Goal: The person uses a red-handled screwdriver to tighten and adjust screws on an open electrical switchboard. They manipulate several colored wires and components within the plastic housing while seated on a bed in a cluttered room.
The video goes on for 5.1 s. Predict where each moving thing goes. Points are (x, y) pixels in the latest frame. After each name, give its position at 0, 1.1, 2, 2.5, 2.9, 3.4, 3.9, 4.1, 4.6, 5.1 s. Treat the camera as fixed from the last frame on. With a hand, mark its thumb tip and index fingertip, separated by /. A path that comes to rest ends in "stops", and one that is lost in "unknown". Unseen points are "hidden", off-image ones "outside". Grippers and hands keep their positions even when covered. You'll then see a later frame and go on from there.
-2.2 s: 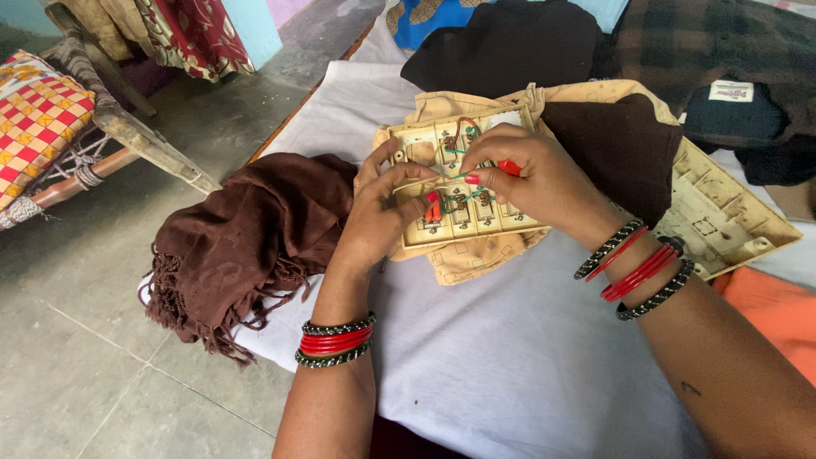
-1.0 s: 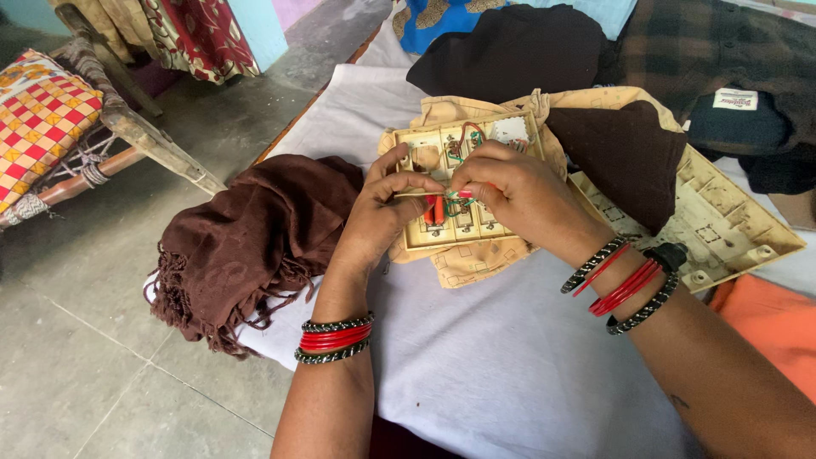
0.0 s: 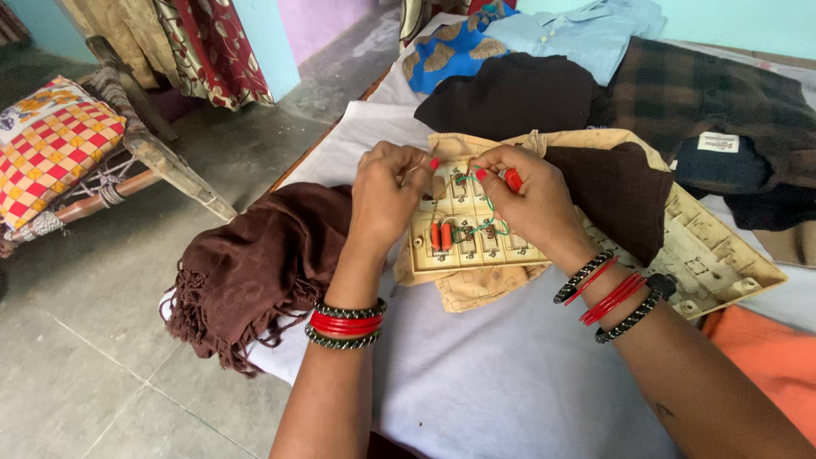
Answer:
red-handled screwdriver: (513, 180) (495, 160) (501, 160) (502, 165) (500, 165) (501, 163) (498, 183) stops
thin whitish wire: (418, 167) hidden hidden hidden (440, 180) (439, 184) (438, 183) (438, 183) (437, 182) (438, 190)
left hand: (422, 170)/(422, 163) (431, 160)/(441, 155) (441, 168)/(448, 165) (446, 177)/(454, 181) (461, 185)/(457, 162) (457, 184)/(458, 172) (448, 179)/(453, 174) (450, 179)/(455, 173) (453, 186)/(461, 178) (458, 191)/(465, 184)
right hand: (480, 178)/(475, 171) (456, 165)/(454, 158) (458, 176)/(461, 147) (464, 174)/(455, 162) (473, 170)/(473, 166) (472, 174)/(473, 175) (471, 176)/(453, 164) (469, 176)/(461, 161) (474, 178)/(477, 168) (477, 184)/(481, 173)

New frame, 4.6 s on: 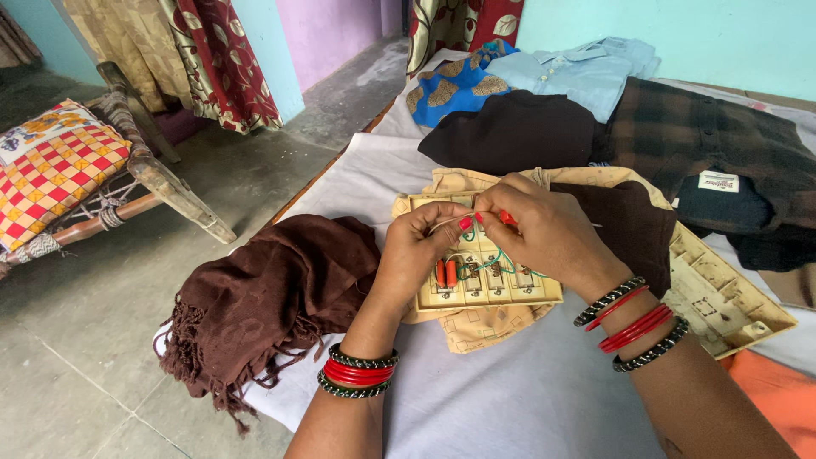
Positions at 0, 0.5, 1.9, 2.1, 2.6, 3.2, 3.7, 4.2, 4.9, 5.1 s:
red-handled screwdriver: (506, 218) (506, 220) (524, 213) (510, 226) (511, 218) (506, 230) (515, 218) (516, 218) (509, 217) (526, 209)
left hand: (463, 226)/(470, 217) (468, 231)/(475, 224) (467, 231)/(469, 221) (461, 225)/(466, 221) (466, 242)/(466, 229) (463, 234)/(470, 227) (465, 240)/(465, 224) (462, 231)/(466, 221) (470, 238)/(471, 222) (463, 231)/(466, 216)
right hand: (484, 220)/(487, 210) (488, 225)/(491, 215) (493, 223)/(485, 214) (482, 227)/(475, 210) (491, 234)/(490, 231) (489, 228)/(475, 219) (492, 229)/(487, 225) (480, 221)/(478, 209) (485, 226)/(485, 231) (489, 215)/(486, 215)

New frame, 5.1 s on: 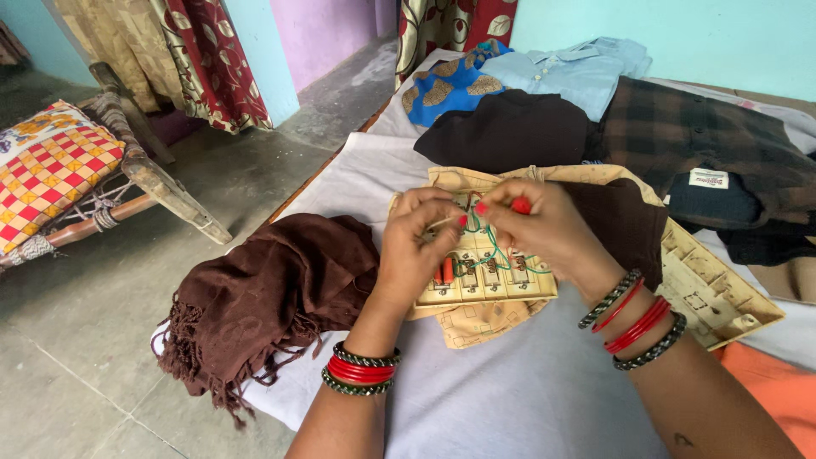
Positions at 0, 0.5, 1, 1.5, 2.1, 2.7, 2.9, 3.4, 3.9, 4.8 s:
red-handled screwdriver: (520, 205) (509, 216) (501, 215) (504, 209) (511, 208) (510, 208) (505, 210) (507, 209) (520, 193) (546, 177)
thin whitish wire: (442, 222) (438, 221) (443, 229) (444, 218) (454, 215) (451, 217) (451, 217) (449, 218) (456, 206) (425, 208)
left hand: (459, 227)/(461, 213) (455, 224)/(460, 216) (464, 229)/(465, 212) (272, 245)/(259, 232) (222, 274)/(218, 266) (309, 220)/(317, 211) (433, 199)/(440, 188) (466, 220)/(464, 209) (450, 215)/(455, 201) (429, 218)/(430, 195)
right hand: (484, 211)/(481, 211) (474, 215)/(469, 203) (482, 220)/(482, 214) (490, 216)/(485, 214) (500, 215)/(497, 212) (495, 212)/(493, 207) (491, 214)/(489, 207) (480, 215)/(482, 215) (491, 197)/(490, 194) (519, 183)/(520, 165)

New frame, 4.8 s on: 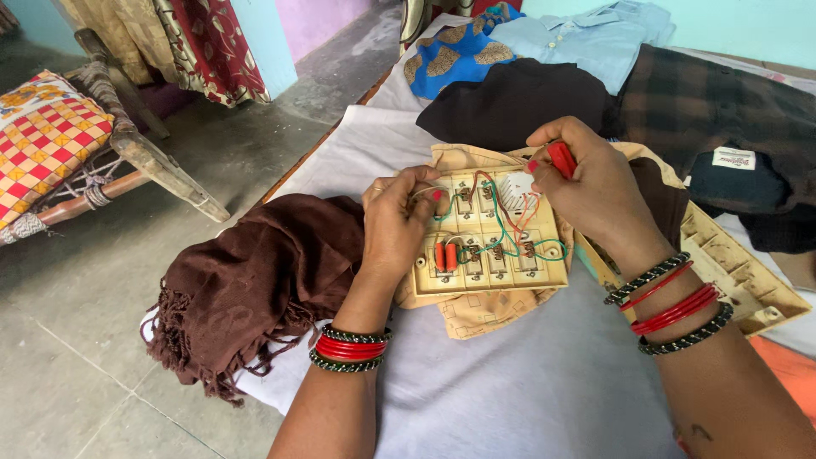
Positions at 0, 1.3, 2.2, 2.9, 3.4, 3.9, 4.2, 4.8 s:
red-handled screwdriver: (560, 158) (510, 185) (524, 185) (553, 131) (522, 154) (524, 152) (522, 154) (517, 154)
thin whitish wire: (427, 190) (457, 197) hidden hidden hidden hidden hidden hidden
left hand: (432, 201)/(433, 177) (454, 179)/(480, 181) (470, 209)/(471, 198) (473, 199)/(472, 190) (467, 206)/(462, 194) stops
right hand: (530, 164)/(531, 144) (481, 195)/(477, 182) (496, 201)/(496, 198) (546, 122)/(557, 102) (515, 153)/(525, 132) (517, 152)/(529, 132) (516, 154)/(526, 134) (510, 151)/(521, 131)

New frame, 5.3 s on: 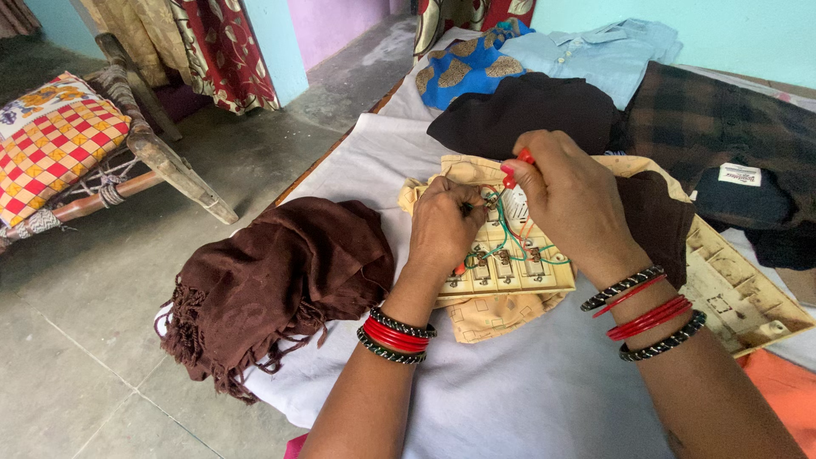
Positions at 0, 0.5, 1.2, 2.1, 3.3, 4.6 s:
red-handled screwdriver: (518, 167) (512, 185) (504, 178) (507, 175) (507, 174) (565, 183)
right hand: (507, 162)/(519, 150) (532, 185)/(509, 175) (500, 167)/(523, 163) (503, 165)/(523, 157) (515, 177)/(510, 168) (573, 191)/(575, 206)

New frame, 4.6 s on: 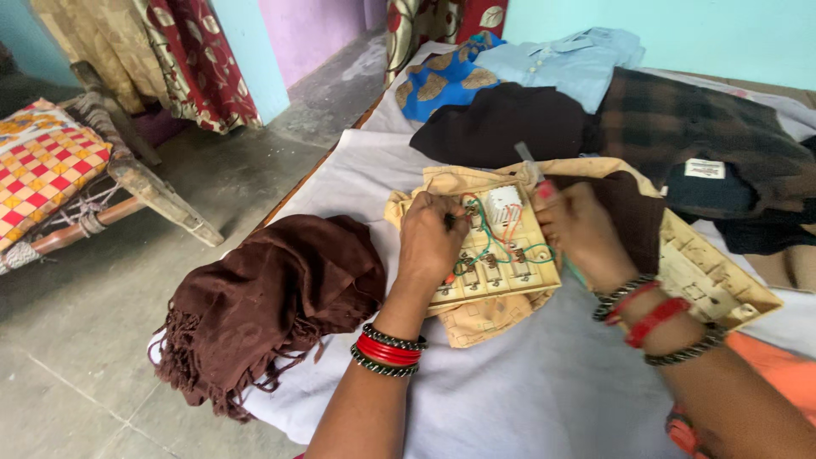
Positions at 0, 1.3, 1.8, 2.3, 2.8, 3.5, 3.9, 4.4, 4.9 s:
red-handled screwdriver: (542, 186) (548, 213) (545, 212) (548, 215) (546, 214) (568, 205) outside outside outside
cream switchboard panel with wiring: (482, 242) (474, 247) (471, 245) (474, 246) (473, 244) (501, 242) (740, 300) outside outside
left hand: (463, 222)/(459, 213) (463, 235)/(460, 219) (465, 233)/(460, 219) (469, 232)/(465, 220) (473, 230)/(470, 218) (497, 230)/(496, 216) (744, 278)/(749, 265) outside outside
right hand: (550, 193)/(552, 207) (534, 222)/(551, 207) (533, 223)/(549, 209) (533, 224)/(552, 211) (530, 224)/(549, 207) (551, 213)/(578, 202) outside outside outside

